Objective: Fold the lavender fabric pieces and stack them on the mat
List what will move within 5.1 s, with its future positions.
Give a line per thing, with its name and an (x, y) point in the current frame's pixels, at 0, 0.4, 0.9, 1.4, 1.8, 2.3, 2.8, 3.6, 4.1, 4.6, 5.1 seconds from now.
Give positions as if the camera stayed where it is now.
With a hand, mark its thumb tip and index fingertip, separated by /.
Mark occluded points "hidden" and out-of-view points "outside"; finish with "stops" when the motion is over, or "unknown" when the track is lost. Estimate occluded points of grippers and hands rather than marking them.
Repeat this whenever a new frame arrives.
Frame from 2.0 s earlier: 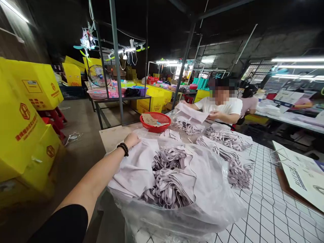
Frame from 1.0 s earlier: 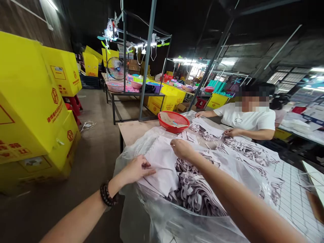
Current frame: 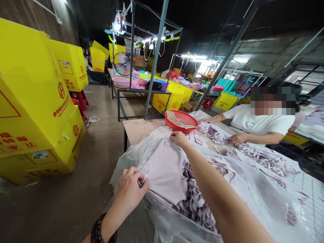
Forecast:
left hand: (146, 179)/(142, 186) (144, 178)/(141, 186) (157, 170)/(156, 169) (155, 171)/(154, 166) (155, 170)/(155, 164) (167, 196)/(164, 175) outside outside unknown
right hand: (171, 138)/(170, 138) (170, 137)/(169, 138) (170, 145)/(165, 143) (167, 144)/(165, 144) (168, 145)/(164, 140) (190, 146)/(186, 137) unknown

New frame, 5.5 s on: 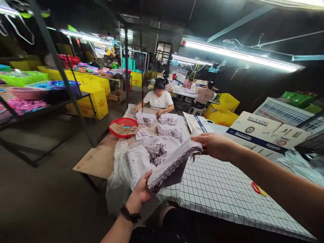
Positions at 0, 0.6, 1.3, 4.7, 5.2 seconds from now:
thin stack of lavender camisoles: (173, 165) (170, 160) (166, 161) (140, 166) (143, 162)
left hand: (154, 171)/(158, 174) (156, 176)/(160, 178) (156, 190)/(161, 191) (136, 150)/(135, 150) unknown

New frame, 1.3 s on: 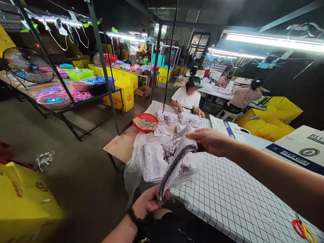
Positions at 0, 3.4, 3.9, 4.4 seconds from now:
thin stack of lavender camisoles: (178, 162) (154, 160) (157, 158) (156, 158)
left hand: (165, 185)/(169, 188) (153, 145)/(151, 145) unknown
right hand: (184, 137)/(189, 136) (159, 175)/(158, 179) (163, 171)/(164, 176) (157, 173)/(158, 176)

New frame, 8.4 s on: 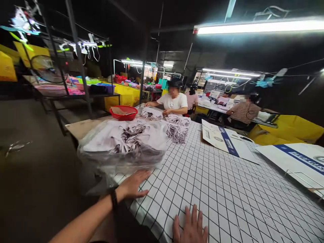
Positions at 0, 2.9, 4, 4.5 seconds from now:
thick stack of lavender camisoles: (177, 128) (192, 145) (201, 179) (204, 174)
right hand: (178, 217)/(187, 208) (207, 146)/(207, 147) (230, 171)/(237, 174) unknown

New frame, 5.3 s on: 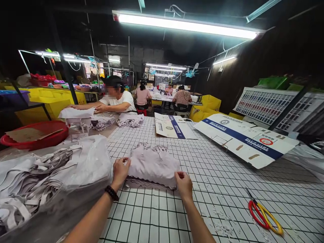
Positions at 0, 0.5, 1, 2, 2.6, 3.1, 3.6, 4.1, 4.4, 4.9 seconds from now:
lavender scalloped camisole: (153, 165) (152, 166) (152, 166) outside outside outside outside outside stops
left hand: (130, 161)/(128, 159) (127, 161)/(126, 164) (128, 162)/(128, 165) outside/(96, 242) (140, 241)/(138, 210) (140, 240)/(135, 207) (138, 227)/(134, 199) (127, 161)/(126, 160) (128, 160)/(125, 161) (127, 162)/(125, 158)
right hand: (177, 171)/(178, 174) (174, 172)/(177, 176) (173, 172)/(176, 177) outside (159, 187)/(160, 184) (133, 184)/(135, 184) (146, 176)/(148, 176) (173, 177)/(177, 179) (172, 177)/(177, 182) (171, 177)/(175, 180)

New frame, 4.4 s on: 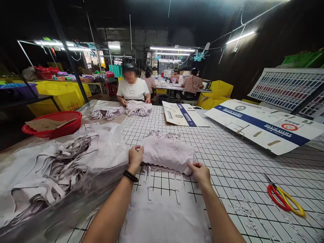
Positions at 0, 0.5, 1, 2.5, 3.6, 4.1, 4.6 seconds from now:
lavender scalloped camisole: (167, 151) (167, 151) (167, 152) outside (129, 197) stops
left hand: (142, 147)/(139, 147) (142, 148)/(139, 145) (143, 147)/(142, 148) (127, 210)/(126, 216) unknown
right hand: (188, 162)/(193, 167) (188, 162)/(190, 165) (189, 161)/(191, 165) (205, 231)/(210, 241) unknown

